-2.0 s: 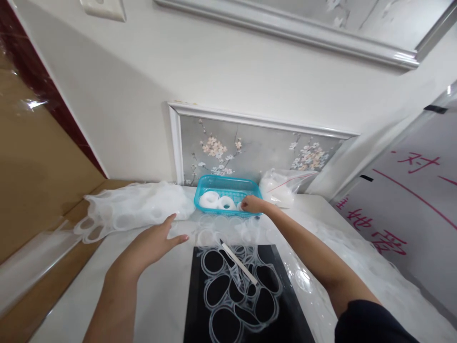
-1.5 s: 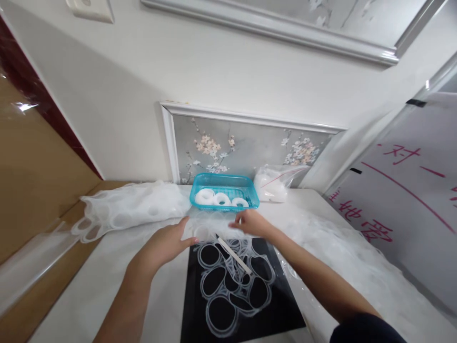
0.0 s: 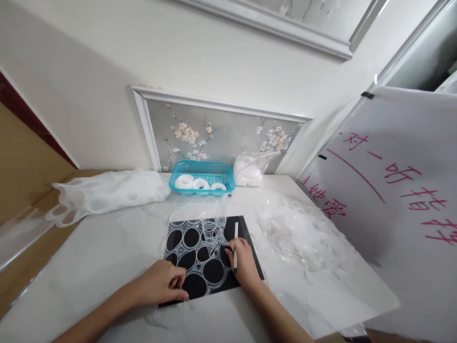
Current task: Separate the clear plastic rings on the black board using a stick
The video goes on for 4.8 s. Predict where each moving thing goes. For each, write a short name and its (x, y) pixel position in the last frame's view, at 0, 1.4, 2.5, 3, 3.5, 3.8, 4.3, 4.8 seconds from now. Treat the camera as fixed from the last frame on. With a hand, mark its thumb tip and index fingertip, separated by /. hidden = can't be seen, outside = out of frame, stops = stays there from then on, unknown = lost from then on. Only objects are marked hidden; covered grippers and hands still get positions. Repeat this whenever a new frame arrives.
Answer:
white stick with dark tip: (236, 246) (230, 228) (191, 232) (192, 233) (188, 252) (206, 203) (198, 233) (198, 235)
clear plastic sheet of rings: (200, 255) (211, 258) stops
left hand: (186, 298)/(177, 294) (188, 298)/(196, 265) (190, 318)/(196, 267) (189, 314)/(195, 266) (183, 329)/(196, 268) (182, 328)/(197, 267) (193, 322)/(197, 267) (191, 323)/(197, 267)
right hand: (230, 249)/(230, 255) (223, 238)/(219, 227) (181, 243)/(181, 244) (182, 246)/(181, 249) (187, 232)/(181, 238) (190, 211)/(192, 215) (179, 239)/(177, 240) (181, 247)/(180, 249)

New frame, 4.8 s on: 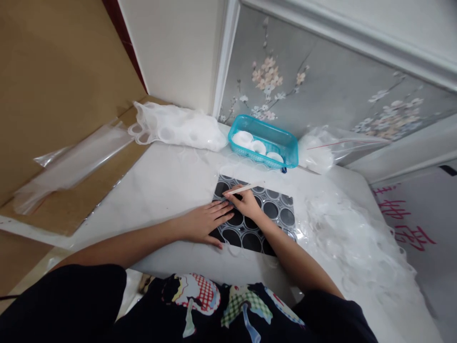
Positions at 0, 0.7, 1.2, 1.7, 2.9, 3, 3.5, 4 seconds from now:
white stick with dark tip: (241, 190) (233, 207) (262, 196) (261, 198) (277, 207) (277, 208) (274, 213) (309, 204)
left hand: (223, 251)/(233, 215) (218, 257)/(234, 214) (231, 231)/(238, 215) (231, 243)/(240, 217) (243, 247)/(254, 222) (245, 247)/(255, 222) (246, 246)/(256, 220) (250, 244)/(257, 220)
right hand: (226, 194)/(223, 195) (229, 186)/(225, 187) (241, 199)/(237, 201) (242, 200)/(237, 202) (259, 207)/(253, 209) (258, 207)/(253, 208) (256, 211)/(249, 209) (290, 196)/(283, 197)

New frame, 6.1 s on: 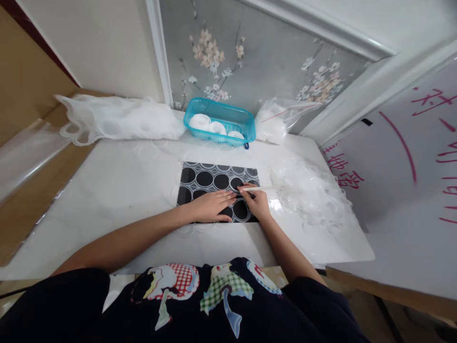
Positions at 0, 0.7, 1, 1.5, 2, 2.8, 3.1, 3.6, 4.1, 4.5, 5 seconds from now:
white stick with dark tip: (256, 189) (257, 193) (283, 162) (267, 189) (267, 189) (268, 193) (261, 191) (335, 144) (316, 141) (312, 130) (303, 127)
small bunch of clear plastic rings: hidden hidden hidden hidden hidden (250, 183) (250, 187) (258, 173) (251, 161) (242, 144) (234, 140)
left hand: (232, 222)/(238, 201) (232, 222)/(238, 201) (230, 223)/(236, 201) (248, 218)/(250, 197) (247, 217)/(250, 201) (244, 217)/(250, 203) (242, 219)/(249, 204) (238, 148)/(238, 145) (223, 156)/(248, 163) (236, 150)/(245, 141) (240, 134)/(238, 144)
right hand: (240, 190)/(235, 190) (239, 193)/(234, 192) (273, 168)/(265, 164) (254, 188)/(250, 191) (254, 188)/(250, 191) (254, 191)/(248, 191) (264, 183)/(257, 180) (277, 147)/(272, 150) (267, 145)/(263, 147) (257, 146)/(254, 141) (255, 139)/(250, 136)

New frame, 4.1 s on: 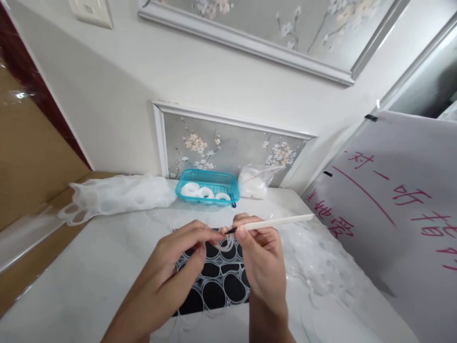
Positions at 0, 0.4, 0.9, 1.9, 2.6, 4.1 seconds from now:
white stick with dark tip: (270, 223) (266, 214) (261, 210) (258, 208) (259, 209) (255, 204)
small bunch of clear plastic rings: (226, 242) (221, 224) (215, 221) (216, 219) (208, 210) (217, 209)
left hand: (204, 241)/(223, 246) (217, 230)/(226, 217) (220, 215)/(220, 222) (218, 211)/(216, 223) (220, 210)/(218, 226) (218, 207)/(222, 215)
right hand: (237, 227)/(234, 229) (230, 228)/(227, 225) (230, 220)/(226, 218) (238, 215)/(233, 215) (249, 209)/(240, 213) (252, 203)/(241, 205)

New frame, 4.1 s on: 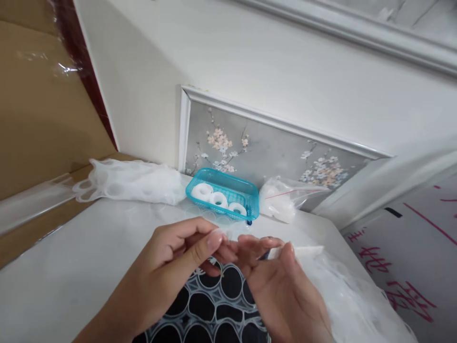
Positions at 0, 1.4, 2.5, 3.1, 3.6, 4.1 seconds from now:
white stick with dark tip: (293, 252) (291, 301) (299, 290) (300, 295) (301, 298) (327, 323)
small bunch of clear plastic rings: (223, 238) (209, 284) (220, 268) (202, 255) (194, 255) (198, 260)
left hand: (226, 237)/(230, 252) (227, 236)/(230, 248) (234, 235)/(234, 253) (218, 242)/(224, 265) (184, 289)/(194, 325) (180, 279)/(179, 332)
right hand: (286, 245)/(265, 247) (223, 328)/(207, 321) (234, 306)/(219, 310) unknown

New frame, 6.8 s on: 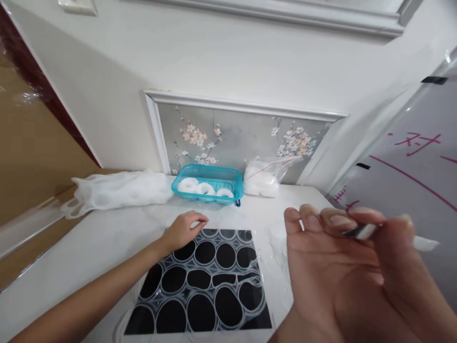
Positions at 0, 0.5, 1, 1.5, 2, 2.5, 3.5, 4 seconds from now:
white stick with dark tip: (391, 238) hidden outside outside outside outside hidden outside
clear plastic sheet of rings: (201, 279) (201, 279) (201, 279) (201, 279) (201, 279) (201, 279) (195, 274) (172, 313)
left hand: (205, 221)/(210, 223) (215, 194)/(217, 195) (219, 189)/(217, 184) (223, 190)/(226, 184) (226, 194)/(229, 195) (232, 195)/(230, 193) (253, 328)/(246, 327) (237, 185)/(243, 185)

